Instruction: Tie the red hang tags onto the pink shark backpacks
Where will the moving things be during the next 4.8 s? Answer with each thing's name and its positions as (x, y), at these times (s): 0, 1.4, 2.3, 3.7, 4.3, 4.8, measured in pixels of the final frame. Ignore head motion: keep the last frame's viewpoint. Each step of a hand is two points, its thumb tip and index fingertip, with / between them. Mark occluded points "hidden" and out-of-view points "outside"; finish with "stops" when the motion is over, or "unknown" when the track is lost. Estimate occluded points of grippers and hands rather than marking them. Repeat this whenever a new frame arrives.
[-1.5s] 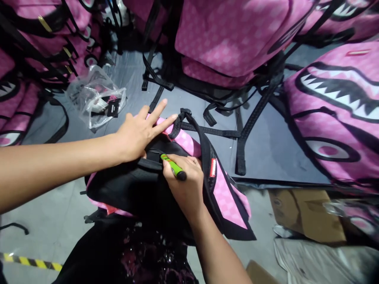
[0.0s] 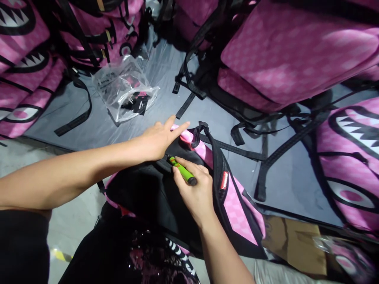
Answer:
pink shark backpack: (181, 197) (149, 180) (149, 196) (148, 195) (148, 198) (153, 194)
green pen-shaped tool: (184, 171) hidden (162, 154) (140, 164) (125, 154) hidden
left hand: (160, 147)/(189, 121) (125, 151)/(151, 123) (133, 149)/(149, 125) (124, 166)/(119, 150) (121, 167)/(119, 151) (121, 166)/(120, 151)
right hand: (173, 166)/(172, 158) (148, 101)/(142, 103) (152, 155)/(150, 159) (143, 161)/(138, 162) (124, 159)/(127, 155) (123, 160)/(126, 158)

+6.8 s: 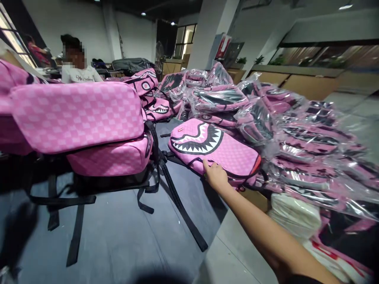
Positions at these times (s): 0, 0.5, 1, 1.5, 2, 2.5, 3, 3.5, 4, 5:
pink shark backpack: (214, 151) hidden hidden hidden hidden hidden outside outside outside outside

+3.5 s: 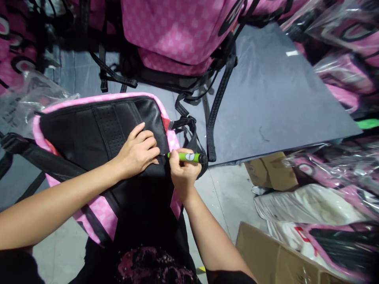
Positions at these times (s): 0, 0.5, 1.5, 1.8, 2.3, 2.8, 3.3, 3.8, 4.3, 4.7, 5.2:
pink shark backpack: (110, 162) (111, 160) (110, 157) (113, 158) (128, 179) outside (135, 240) (132, 226) (119, 216) (114, 212) (113, 208)
green pen-shaped tool: (187, 157) (186, 154) (188, 151) (187, 154) (181, 150) hidden (129, 259) (134, 209) (131, 196) (130, 189) (128, 188)
left hand: (162, 159)/(155, 154) (162, 159)/(154, 153) (162, 158)/(154, 151) (162, 158)/(155, 151) (155, 157)/(150, 141) outside/(108, 254) (107, 190)/(101, 155) (118, 184)/(110, 144) (117, 171)/(109, 138) (120, 168)/(125, 140) (117, 165)/(123, 137)

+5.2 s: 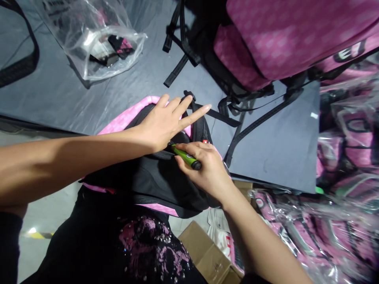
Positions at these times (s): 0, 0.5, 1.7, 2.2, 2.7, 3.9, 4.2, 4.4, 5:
pink shark backpack: (154, 167) (151, 164) (152, 164) (153, 165) (152, 164) (177, 176) (182, 178) (181, 175) (174, 172)
green pen-shaped tool: (186, 156) (184, 156) (187, 155) (188, 155) (187, 155) (170, 154) (174, 155) (165, 150) (168, 149)
left hand: (173, 130)/(207, 106) (173, 132)/(205, 105) (175, 134)/(205, 105) (175, 135)/(205, 105) (172, 131)/(204, 106) (148, 138)/(185, 96) (144, 131)/(187, 98) (141, 127)/(184, 98) (142, 127)/(181, 95)
right hand: (178, 157)/(173, 150) (177, 155)/(172, 149) (177, 154)/(173, 150) (178, 155)/(174, 150) (178, 155)/(173, 149) (161, 152)/(159, 143) (165, 155)/(163, 144) (159, 151)/(156, 141) (155, 147)/(153, 138)

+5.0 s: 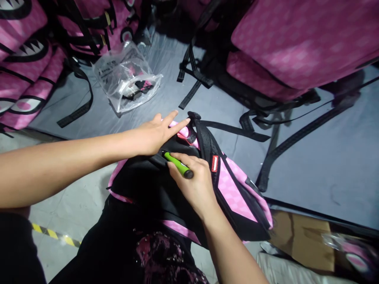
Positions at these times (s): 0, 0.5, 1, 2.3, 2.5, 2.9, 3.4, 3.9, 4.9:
pink shark backpack: (187, 188) (183, 186) (182, 184) (141, 159) (135, 156) (135, 160) (138, 169) (145, 188) (150, 185)
green pen-shaped tool: (178, 164) (177, 162) (174, 161) (133, 97) (130, 91) (135, 94) (143, 71) (165, 139) (125, 150)
black and pink hang tag: hidden hidden hidden hidden hidden (131, 98) (135, 77) (139, 130) hidden
left hand: (157, 145)/(189, 118) (157, 146)/(188, 117) (157, 145)/(187, 118) (134, 128)/(155, 117) (131, 126)/(152, 113) (129, 126)/(151, 114) (120, 136)/(148, 113) (120, 140)/(139, 110) (118, 162)/(113, 140)
right hand: (167, 162)/(165, 155) (169, 162)/(167, 156) (167, 162)/(165, 157) (129, 93)/(131, 88) (129, 92)/(132, 91) (136, 92)/(138, 95) (140, 81)/(142, 81) (151, 139)/(148, 136) (127, 154)/(123, 150)

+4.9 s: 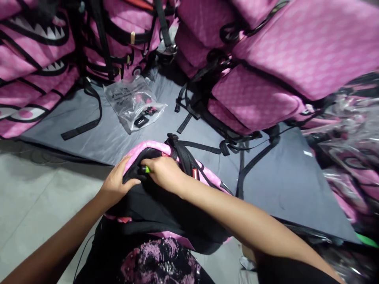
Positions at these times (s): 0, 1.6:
green pen-shaped tool: (146, 169) outside
right hand: (150, 172)/(142, 169) outside/(355, 38)

